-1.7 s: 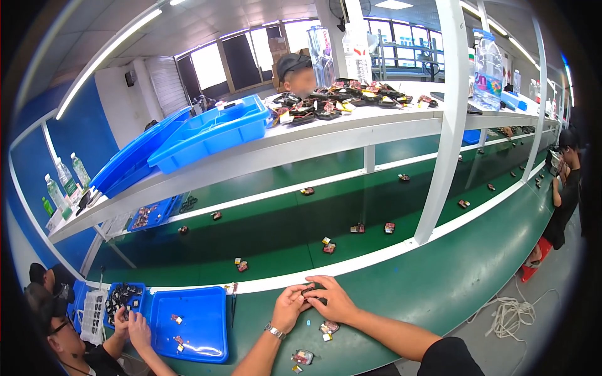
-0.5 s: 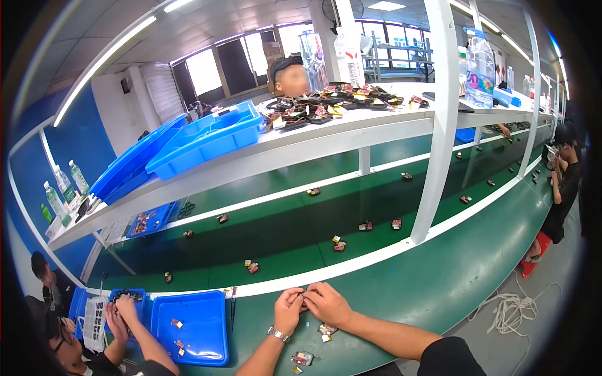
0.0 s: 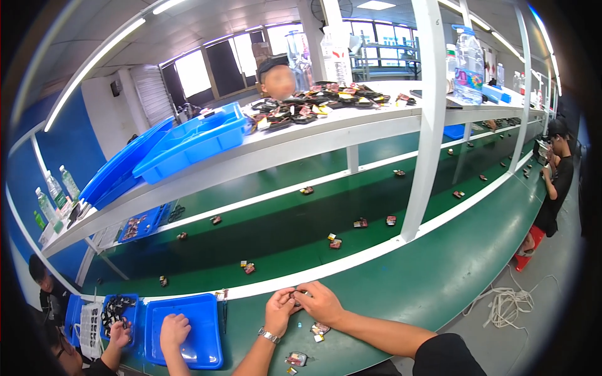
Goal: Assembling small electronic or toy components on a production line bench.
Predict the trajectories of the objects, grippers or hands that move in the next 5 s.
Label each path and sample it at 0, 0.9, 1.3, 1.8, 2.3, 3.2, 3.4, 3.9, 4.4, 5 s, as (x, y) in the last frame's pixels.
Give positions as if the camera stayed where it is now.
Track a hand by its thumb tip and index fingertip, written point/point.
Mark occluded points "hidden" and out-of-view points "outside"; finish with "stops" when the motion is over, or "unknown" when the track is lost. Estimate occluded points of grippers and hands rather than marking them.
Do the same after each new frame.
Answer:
small black module with red circuit board: (294, 298) (298, 257) stops
small circuit module with yellow battery: (360, 223) (367, 221) (373, 219) (325, 304) stops
small circuit module with yellow battery: (335, 243) (335, 243) (335, 243) (335, 243) (356, 236) (285, 303) (284, 303) (291, 300) (296, 300) (299, 299)
right hand: (301, 300)/(299, 295) (372, 220)/(377, 214) (376, 220)/(380, 214) (331, 300)/(334, 293) (359, 238)/(368, 230) (302, 300)/(300, 294) stops

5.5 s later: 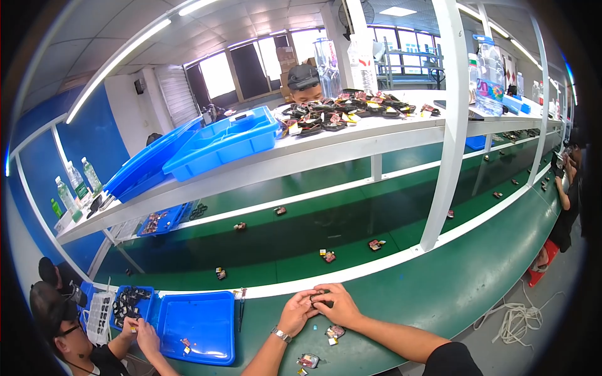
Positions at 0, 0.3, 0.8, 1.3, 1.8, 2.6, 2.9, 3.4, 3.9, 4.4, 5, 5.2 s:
small circuit module with yellow battery: (317, 298) (317, 296) (319, 294) (312, 298) (317, 299) (326, 259) (334, 264) stops
small circuit module with yellow battery: (328, 256) (328, 256) (328, 256) (328, 256) (328, 256) (362, 248) (367, 248) (315, 321) (308, 313) (309, 308) stops
left hand: (310, 300)/(314, 292) (308, 300)/(312, 293) (309, 300)/(312, 292) (308, 301)/(310, 292) (310, 299)/(312, 294) (308, 258)/(305, 254) (297, 278)/(296, 273) (304, 301)/(316, 300) (308, 304)/(311, 293) (312, 311)/(315, 298) (309, 307)/(312, 298) (309, 307)/(312, 298)
right hand: (317, 305)/(315, 300) (316, 305)/(313, 300) (317, 305)/(313, 299) (317, 302)/(317, 298) (316, 302)/(316, 297) (352, 257)/(360, 245) (358, 255)/(364, 240) (326, 306)/(307, 291) (324, 308)/(316, 301) (320, 310)/(318, 307) stops

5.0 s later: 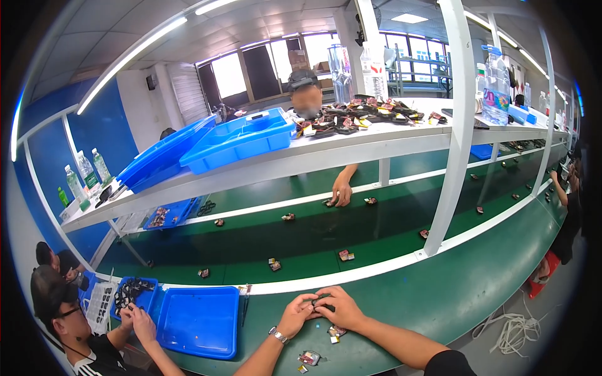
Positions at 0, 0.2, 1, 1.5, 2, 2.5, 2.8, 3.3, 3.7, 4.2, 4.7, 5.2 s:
small circuit module with yellow battery: (316, 303) (316, 302) (317, 300) (321, 298) (327, 294) (326, 293) (328, 294) (333, 291) (325, 295) (321, 297) (332, 301) (353, 260)
right hand: (319, 311)/(317, 305) (319, 311)/(317, 305) (320, 310)/(317, 306) (319, 311)/(315, 305) (320, 310)/(314, 305) (318, 311)/(313, 305) (318, 313)/(312, 304) (318, 312)/(314, 306) (321, 308)/(318, 302) (319, 307)/(319, 303) (321, 306)/(321, 301) (352, 254)/(355, 251)

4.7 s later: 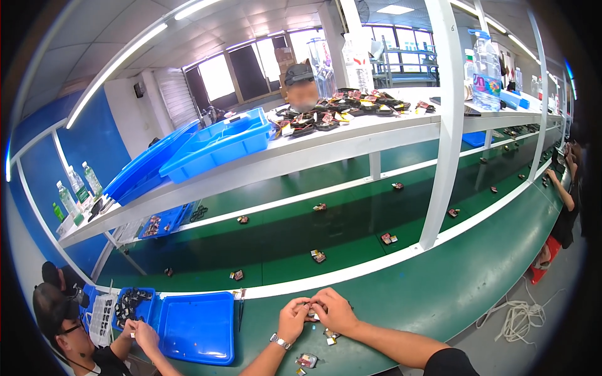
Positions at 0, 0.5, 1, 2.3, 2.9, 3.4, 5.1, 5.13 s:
small circuit module with yellow battery: (311, 310) (329, 269) (340, 257) stops
small circuit module with yellow battery: (318, 257) (318, 257) (311, 264) (290, 308) (294, 311) (293, 314) (297, 309) (298, 309)
right hand: (315, 308)/(314, 302) (344, 251)/(347, 248) (326, 260)/(335, 244) (317, 312)/(315, 310) stops

